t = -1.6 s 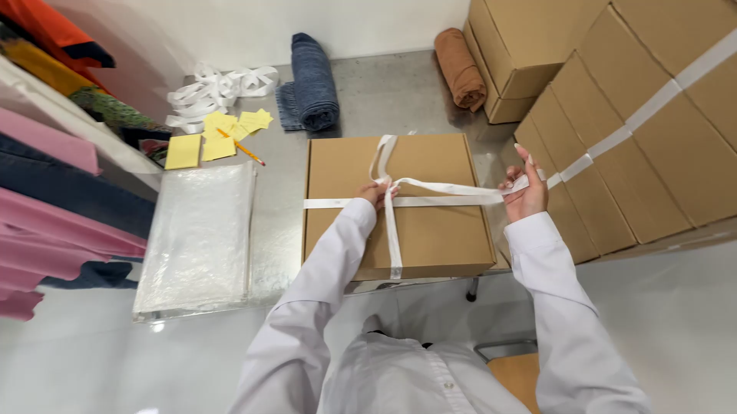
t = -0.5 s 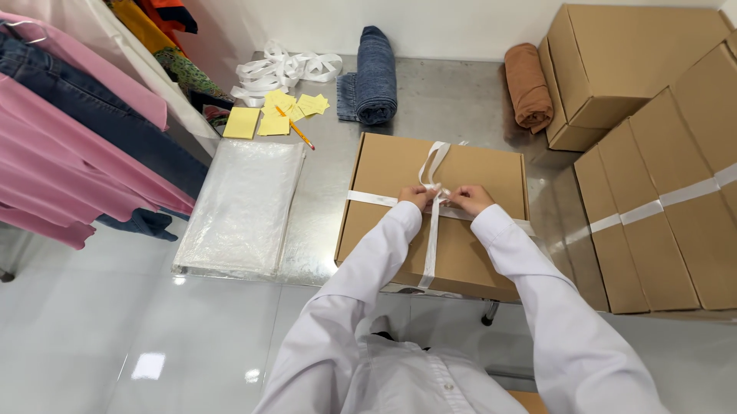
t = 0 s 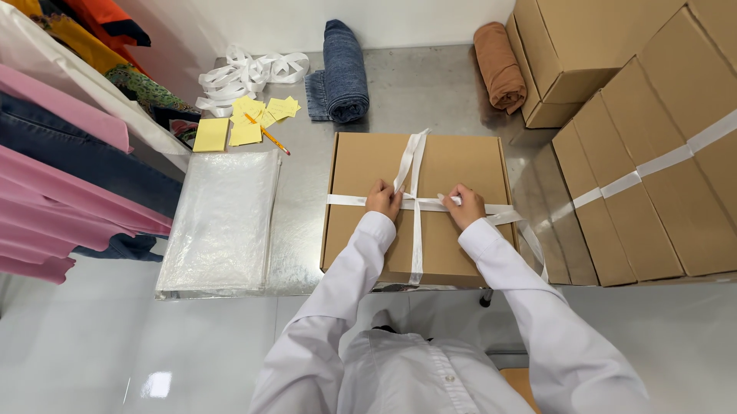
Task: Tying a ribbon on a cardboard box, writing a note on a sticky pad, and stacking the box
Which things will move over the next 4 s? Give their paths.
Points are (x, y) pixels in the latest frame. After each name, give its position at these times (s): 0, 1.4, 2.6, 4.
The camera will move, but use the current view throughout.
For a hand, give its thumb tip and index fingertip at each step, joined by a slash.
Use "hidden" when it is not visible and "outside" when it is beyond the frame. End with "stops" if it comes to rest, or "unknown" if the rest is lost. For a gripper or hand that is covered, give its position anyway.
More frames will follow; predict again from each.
left hand: (404, 188)/(394, 199) (348, 187)/(344, 188) (407, 199)/(396, 195) (400, 200)/(394, 195)
right hand: (443, 199)/(448, 197) (443, 215)/(418, 212) (437, 212)/(415, 207) (436, 212)/(415, 201)

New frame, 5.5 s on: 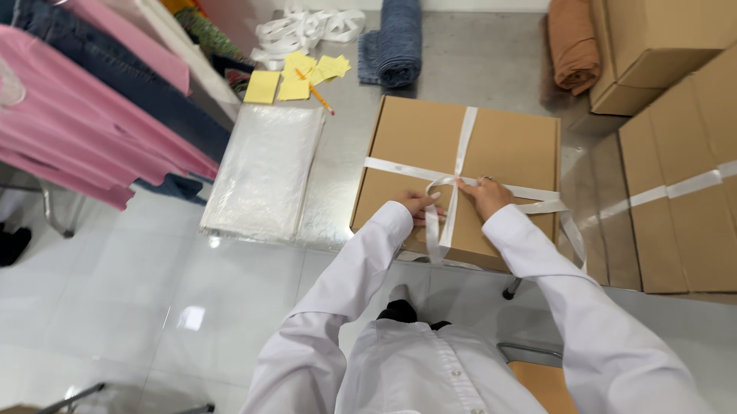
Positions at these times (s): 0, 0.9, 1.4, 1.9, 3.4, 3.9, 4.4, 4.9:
left hand: (444, 195)/(436, 200) (430, 153)/(435, 156) (451, 151)/(447, 151) (439, 141)/(442, 145) (456, 174)/(464, 166) (452, 175)/(465, 166) (449, 170)/(460, 162) (450, 172)/(458, 163)
right hand: (478, 191)/(453, 183) (476, 199)/(450, 188) (476, 199)/(449, 185) (475, 200)/(449, 187) (474, 201)/(449, 191) (483, 197)/(483, 176) (470, 203)/(465, 218) (488, 202)/(482, 209)

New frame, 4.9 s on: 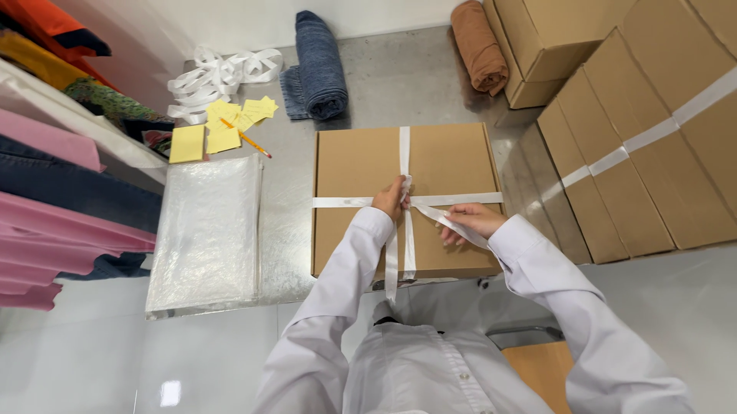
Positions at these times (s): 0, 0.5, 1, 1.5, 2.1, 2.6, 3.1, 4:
right hand: (444, 214)/(441, 222) (429, 227)/(427, 227) (428, 168)/(429, 170) (414, 176)/(411, 172) (417, 184)/(419, 177) (416, 188)/(414, 180) (411, 192)/(412, 181) (414, 190)/(407, 181)

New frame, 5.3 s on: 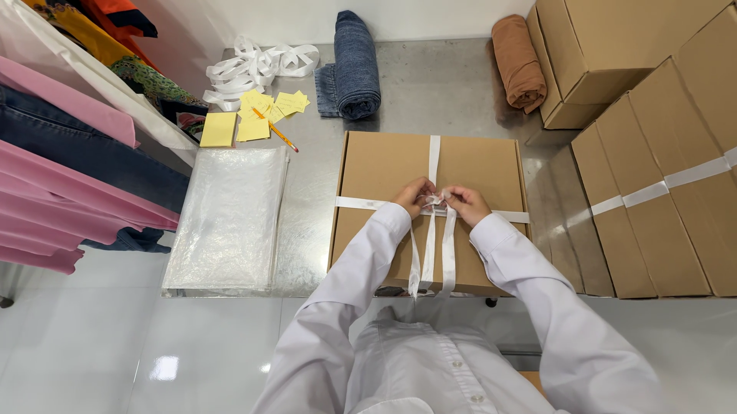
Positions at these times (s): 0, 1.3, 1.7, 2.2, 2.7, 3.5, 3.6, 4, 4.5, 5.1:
left hand: (432, 198)/(437, 190) (435, 192)/(432, 190) (413, 189)/(412, 188) (391, 191)/(388, 192) (404, 189)/(397, 182) (401, 189)/(400, 182) (402, 189)/(401, 182) (403, 185)/(402, 178) (405, 190)/(401, 181) (397, 194)/(394, 188)
right hand: (443, 191)/(439, 191) (441, 204)/(435, 201) (450, 202)/(446, 204) (465, 205)/(471, 211) (437, 209)/(438, 200) (464, 238)/(453, 247) (467, 223)/(455, 226) (454, 214)/(463, 207) (466, 193)/(476, 182) (470, 195)/(474, 186)

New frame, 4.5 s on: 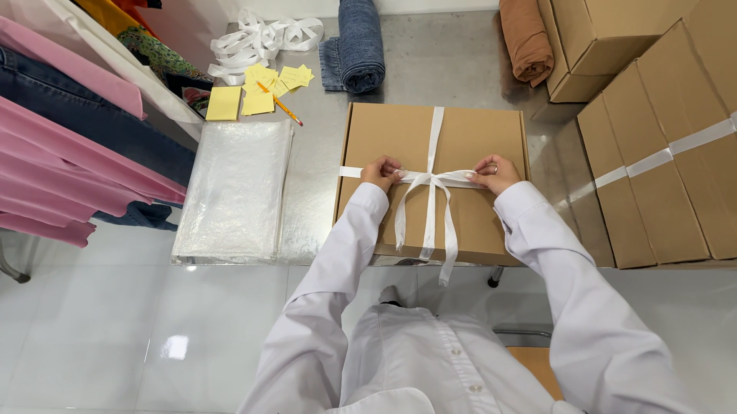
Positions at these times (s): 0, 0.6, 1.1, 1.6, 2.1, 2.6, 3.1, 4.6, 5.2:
white ribbon tied around the box: (431, 178) (431, 182) (437, 185) (434, 184) (440, 185) (444, 184) (445, 187) (451, 204) (451, 204)
yellow pencil: (280, 103) (280, 103) (280, 103) (280, 103) (280, 103) (280, 103) (280, 103) (280, 103) (271, 116)
left hand: (406, 173)/(403, 165) (398, 178)/(396, 172) (422, 197)/(411, 183) (409, 209)/(411, 199) (402, 233)/(403, 237) (395, 262)/(399, 263) (399, 250)/(405, 250) (234, 237)/(232, 231) (180, 172)/(179, 169)
right hand: (469, 177)/(479, 166) (473, 179)/(476, 170) (447, 191)/(451, 196) (446, 201)/(457, 194) (459, 239)/(472, 225) (466, 271)/(474, 249) (504, 257)/(504, 250) (357, 186)/(360, 182) (308, 137)/(313, 123)

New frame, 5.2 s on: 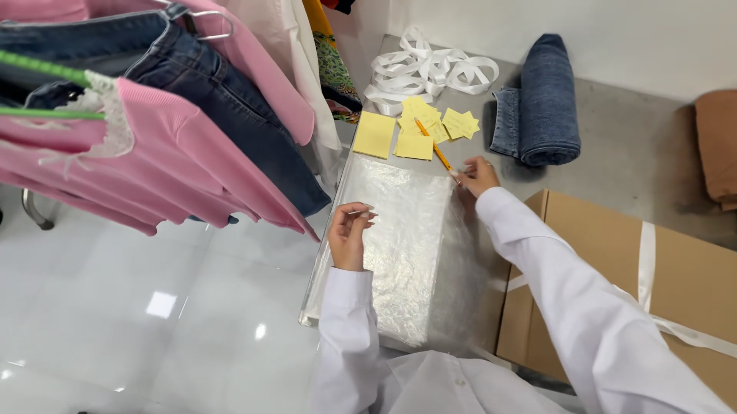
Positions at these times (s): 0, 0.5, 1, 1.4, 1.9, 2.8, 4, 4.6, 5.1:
yellow pencil: (438, 151) (458, 136) (516, 131) (503, 138) (501, 138) (504, 139) (511, 138) (529, 125) (485, 108)
small yellow note: (415, 145) (415, 145) (415, 145) (415, 145) (408, 147) (387, 153) (361, 136) stops
yellow note with handwriting: (461, 123) (461, 123) (461, 123) (461, 123) (461, 123) (461, 123) (469, 127) (478, 138) (445, 132)
left hand: (367, 214)/(365, 209) (400, 181)/(402, 174) (426, 165)/(422, 133) (424, 165)/(419, 141) (405, 146)/(400, 137) (376, 131)/(386, 123) (463, 150)/(469, 112) (467, 145)/(465, 152) (439, 139)/(431, 138)
right hand: (457, 177)/(466, 163) (481, 182)/(472, 150) (480, 175)/(490, 148) (474, 172)/(487, 168) (473, 172)/(485, 168) (477, 169)/(487, 168) (485, 171)/(491, 168) (494, 162)/(502, 160) (456, 145)/(472, 132)

